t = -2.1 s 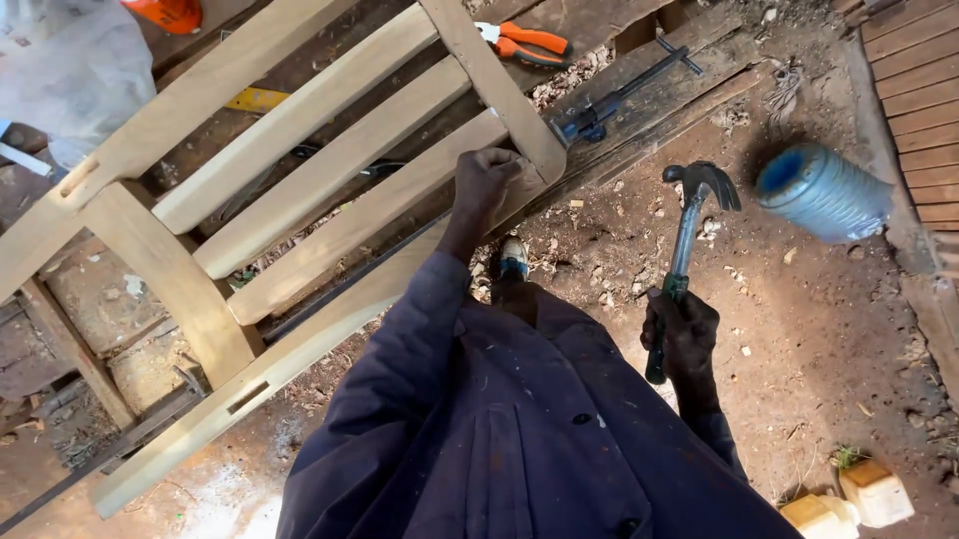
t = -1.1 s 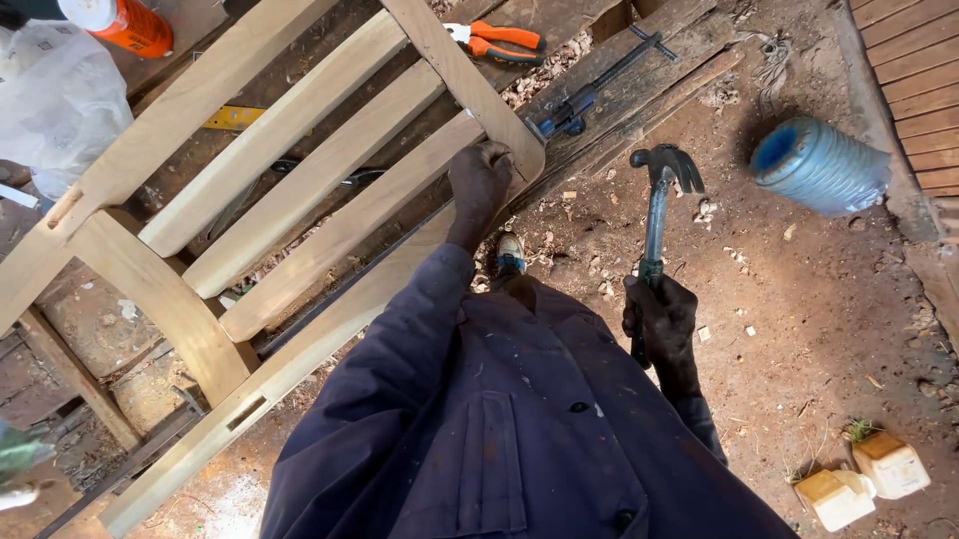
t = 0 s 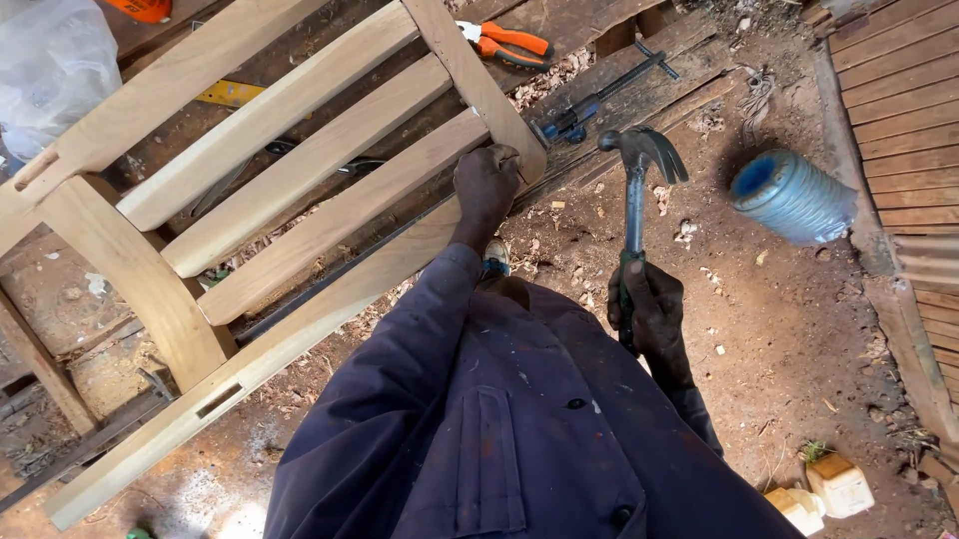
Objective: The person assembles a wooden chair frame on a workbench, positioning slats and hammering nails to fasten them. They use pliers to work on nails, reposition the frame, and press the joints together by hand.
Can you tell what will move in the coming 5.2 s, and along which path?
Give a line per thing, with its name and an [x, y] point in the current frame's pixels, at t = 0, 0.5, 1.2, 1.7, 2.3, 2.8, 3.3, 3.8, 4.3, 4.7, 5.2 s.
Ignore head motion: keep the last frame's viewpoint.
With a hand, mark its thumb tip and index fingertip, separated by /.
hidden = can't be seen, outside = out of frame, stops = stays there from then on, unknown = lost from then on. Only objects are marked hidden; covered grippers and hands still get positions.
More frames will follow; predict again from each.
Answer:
claw hammer with green grip: [634, 217] [564, 189] [563, 184] [570, 170] [555, 185] [564, 174] [567, 173] [550, 190] [569, 186] [558, 202] [505, 169]
left hand: [514, 160]/[518, 155] [515, 162]/[519, 160] [511, 162]/[516, 156] [489, 150]/[497, 133] [491, 153]/[499, 138] [491, 152]/[499, 137] [493, 155]/[502, 138] [493, 154]/[503, 136] [498, 154]/[506, 140] [480, 145]/[486, 134] [450, 149]/[457, 145]
right hand: [632, 259]/[607, 292] [581, 229]/[573, 265] [577, 222]/[587, 263] [583, 211]/[574, 247] [571, 219]/[579, 255] [578, 214]/[580, 251] [577, 214]/[577, 252] [569, 225]/[584, 253] [586, 222]/[588, 254] [575, 233]/[575, 269] [482, 230]/[488, 234]

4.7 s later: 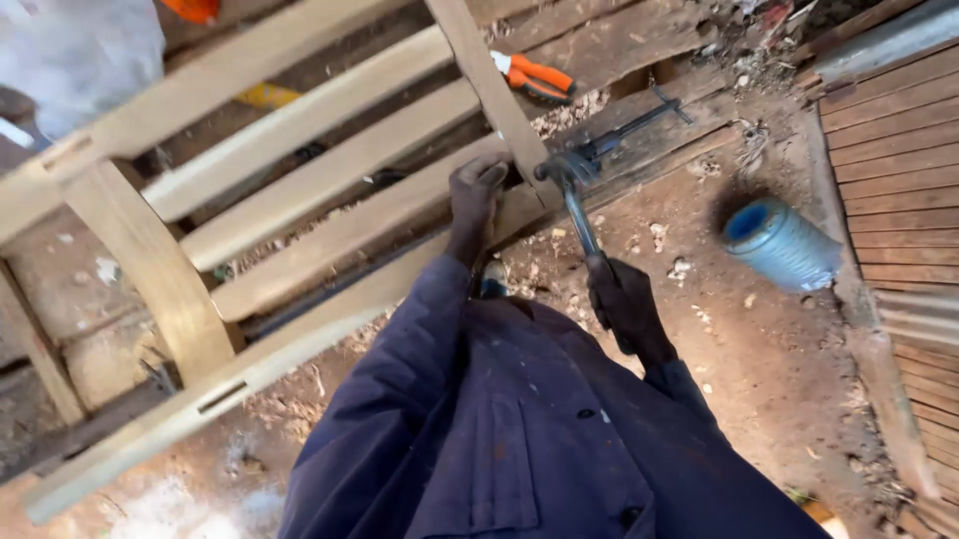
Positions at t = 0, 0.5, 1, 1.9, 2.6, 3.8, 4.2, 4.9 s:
claw hammer with green grip: [580, 222] [535, 186] [545, 188] [607, 251] [610, 290] [584, 244] [568, 230] [563, 234]
left hand: [507, 162]/[512, 152] [478, 162]/[486, 159] [473, 192]/[491, 186] [526, 200]/[529, 199] [536, 189]/[540, 185] [543, 194]/[541, 188] [541, 195]/[539, 188] [516, 167]/[519, 161]
right hand: [593, 253]/[591, 288] [507, 241]/[512, 246] [502, 248]/[503, 247] [561, 283]/[561, 291] [565, 316]/[563, 322] [582, 281]/[556, 297] [564, 266]/[564, 299] [563, 267]/[559, 295]

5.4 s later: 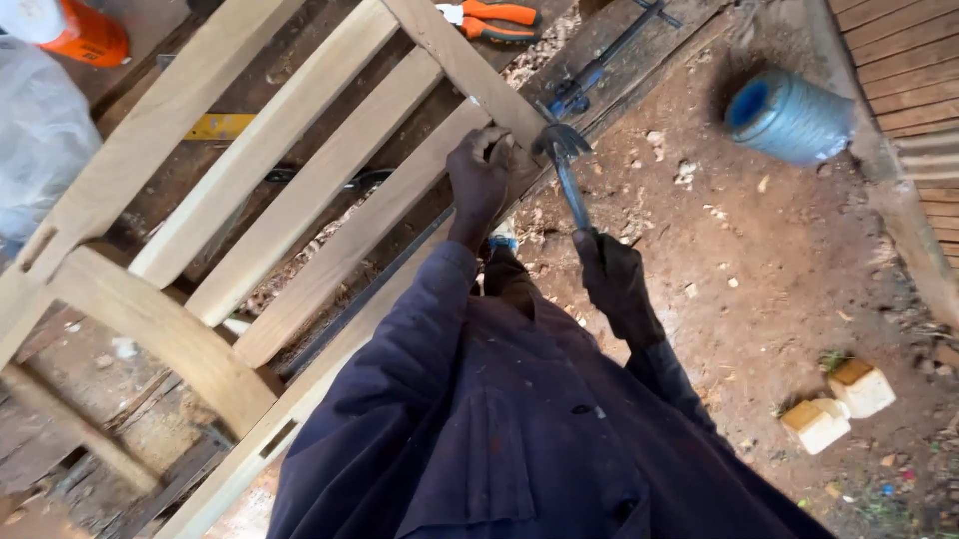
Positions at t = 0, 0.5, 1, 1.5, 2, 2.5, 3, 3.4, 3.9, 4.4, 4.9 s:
claw hammer with green grip: [572, 198] [594, 190] [568, 195] [594, 195] [573, 199] [595, 197] [603, 206] [500, 184] [482, 185] [521, 98] outside
left hand: [505, 144]/[507, 139] [509, 145]/[512, 140] [512, 147]/[515, 141] [513, 151]/[517, 143] [515, 150]/[518, 144] [518, 150]/[520, 146] [449, 148]/[485, 145] [387, 182]/[484, 169] [443, 175]/[504, 173] [470, 141]/[499, 141] [422, 226]/[429, 207]
right hand: [578, 241]/[584, 271] [592, 237]/[582, 270] [576, 236]/[583, 261] [591, 241]/[591, 260] [578, 247]/[588, 252] [589, 231]/[599, 256] [559, 258]/[564, 280] [475, 225]/[481, 215] [483, 221]/[494, 232] [523, 121]/[550, 130] outside

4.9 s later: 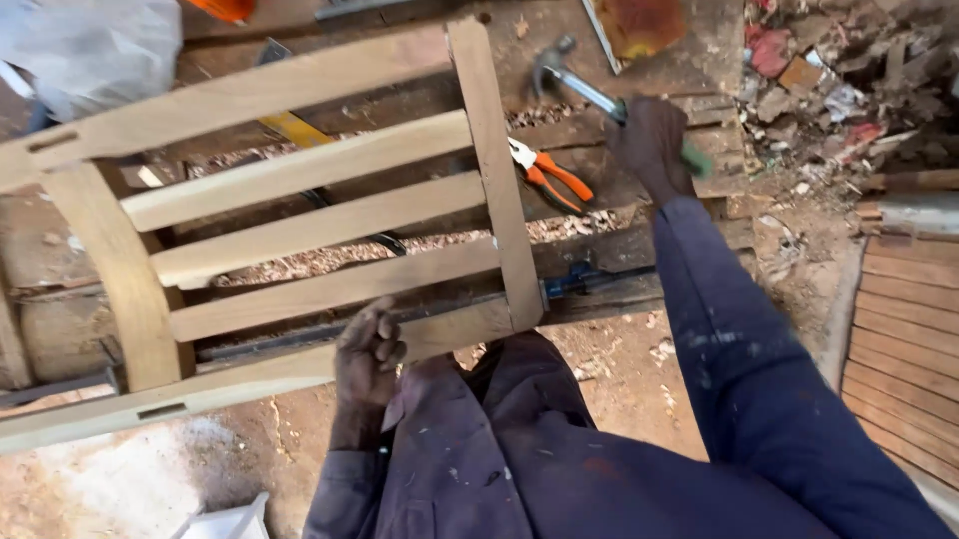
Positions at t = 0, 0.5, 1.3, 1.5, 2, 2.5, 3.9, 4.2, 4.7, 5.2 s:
long metal bar clamp with blue screw head: [575, 280] [576, 283] [572, 282] [567, 283] [570, 279] [573, 282] [576, 281] [571, 281] [551, 288] [551, 288]
left hand: [373, 315]/[391, 301] [302, 383]/[361, 390] [332, 365]/[282, 363] [339, 375]/[278, 366] [360, 379]/[290, 365] [365, 379]/[294, 365] [282, 360]/[298, 346] [282, 363]/[296, 354] [307, 371]/[292, 357] [286, 360]/[328, 388]
right hand: [602, 122]/[630, 128] [656, 230]/[674, 245] [698, 228]/[684, 251] [689, 228]/[686, 232] [732, 300]/[697, 272] [725, 275]/[690, 285] [745, 233]/[712, 252] [716, 235]/[693, 250] [551, 188]/[574, 212] [490, 189]/[511, 209]

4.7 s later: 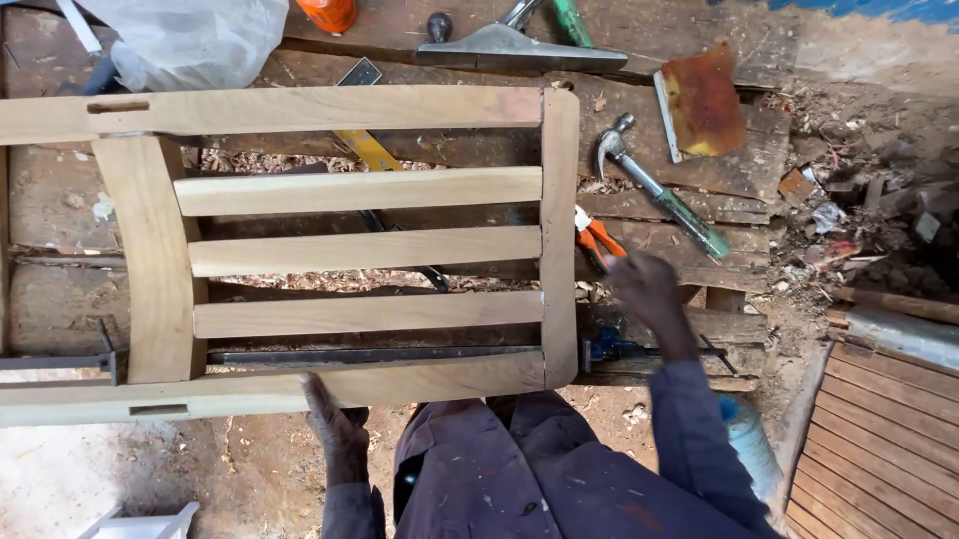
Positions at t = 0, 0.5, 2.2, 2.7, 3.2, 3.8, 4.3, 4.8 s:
slatted wooden chair frame: [300, 252] [315, 253] [309, 271] [370, 381] [390, 431] [327, 436] [321, 443] [354, 456]
left hand: [324, 393]/[306, 374] [302, 377]/[337, 412] [109, 266]/[77, 249] [134, 356]/[170, 396] [156, 438]/[158, 483] [142, 428]/[163, 479] unknown
right hand: [609, 257]/[625, 284] [546, 245]/[553, 264] [571, 263]/[577, 327] unknown

